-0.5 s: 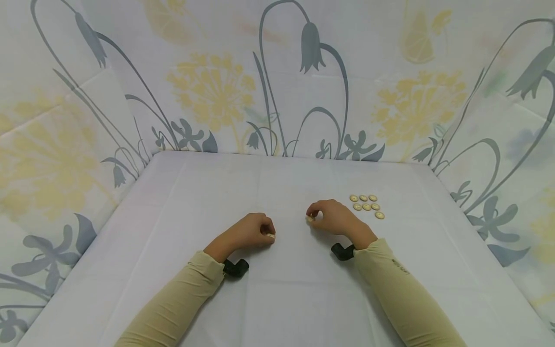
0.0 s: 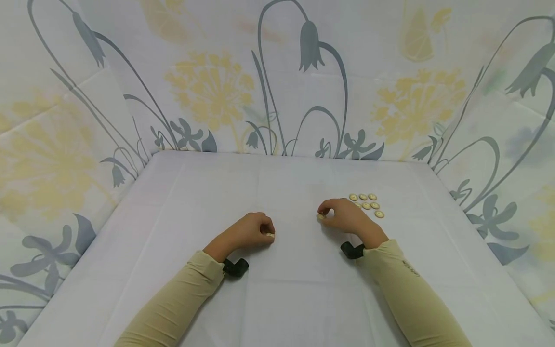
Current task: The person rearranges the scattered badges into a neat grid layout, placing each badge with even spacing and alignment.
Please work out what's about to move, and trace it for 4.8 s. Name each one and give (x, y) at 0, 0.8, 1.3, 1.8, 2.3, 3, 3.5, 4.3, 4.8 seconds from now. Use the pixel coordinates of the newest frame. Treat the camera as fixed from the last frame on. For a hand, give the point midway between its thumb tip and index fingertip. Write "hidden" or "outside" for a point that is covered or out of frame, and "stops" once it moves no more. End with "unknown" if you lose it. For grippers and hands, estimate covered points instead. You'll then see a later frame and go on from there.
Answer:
round cream badge: (321, 217) (335, 214) (344, 212) (355, 210) (361, 210) (366, 213) stops
round cream badge: (270, 235) (271, 236) (271, 236) (271, 235) (270, 235) (270, 235) (270, 235) (274, 234) (288, 226)
left hand: (275, 237) (275, 237) (275, 237) (275, 237) (275, 237) (275, 237) (275, 237) (278, 235) (292, 228)
right hand: (322, 217) (336, 213) (345, 210) (354, 209) (362, 210) (367, 213) stops

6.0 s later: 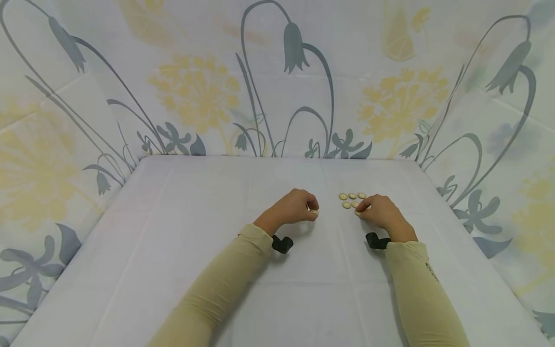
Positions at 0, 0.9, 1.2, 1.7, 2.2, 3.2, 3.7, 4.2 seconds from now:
round cream badge: (314, 212) (335, 210) (338, 210) (343, 212) (345, 212) (350, 213) stops
left hand: (318, 213) (339, 210) (341, 211) (345, 213) (347, 213) (353, 214) stops

